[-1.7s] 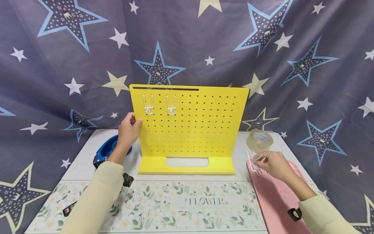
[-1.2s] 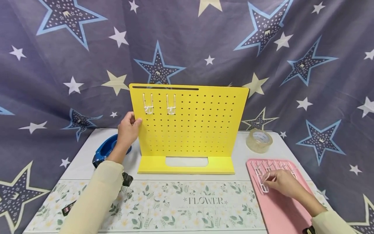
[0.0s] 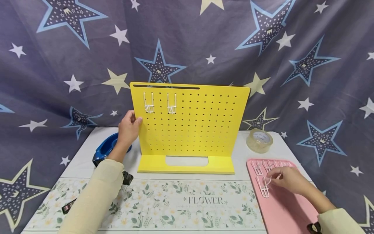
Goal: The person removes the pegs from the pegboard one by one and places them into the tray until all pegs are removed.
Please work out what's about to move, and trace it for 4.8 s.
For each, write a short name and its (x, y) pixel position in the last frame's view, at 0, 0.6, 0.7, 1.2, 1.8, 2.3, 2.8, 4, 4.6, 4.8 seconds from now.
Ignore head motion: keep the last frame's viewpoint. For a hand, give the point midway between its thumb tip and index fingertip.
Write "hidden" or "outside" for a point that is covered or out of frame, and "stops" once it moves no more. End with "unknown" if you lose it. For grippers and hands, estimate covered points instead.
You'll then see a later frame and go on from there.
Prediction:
white pegboard hook: (172, 105) (172, 105) (172, 105) (172, 105) (172, 105) (172, 104) (171, 104) (199, 113) (240, 125) (252, 131)
right hand: (264, 178) (255, 144) (249, 141) (216, 122) (179, 107) (168, 106) (167, 105) (194, 116) (237, 128) (248, 134)

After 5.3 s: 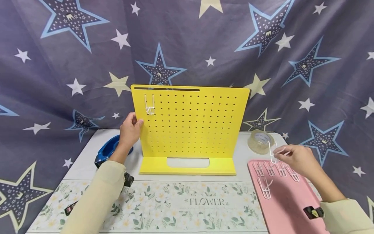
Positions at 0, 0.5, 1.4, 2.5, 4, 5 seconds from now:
white pegboard hook: (273, 155) (281, 172) (277, 189) stops
right hand: (271, 154) (278, 172) (272, 188) (280, 165) (197, 124) (153, 109)

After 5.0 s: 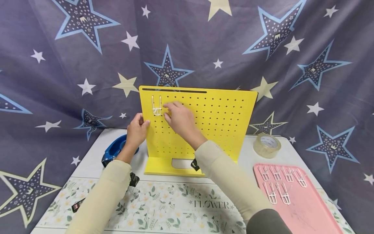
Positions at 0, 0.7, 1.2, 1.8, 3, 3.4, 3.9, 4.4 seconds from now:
white pegboard hook: (157, 107) (156, 107) (156, 106) (156, 106) (165, 112) (183, 122) (214, 130) (239, 139)
right hand: (161, 110) (154, 109) (153, 108) (153, 107) (162, 115) (181, 124) (211, 131) (236, 140)

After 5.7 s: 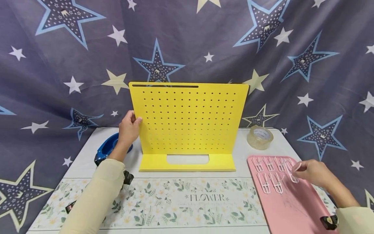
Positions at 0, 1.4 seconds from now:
white pegboard hook: (292, 174) (290, 184)

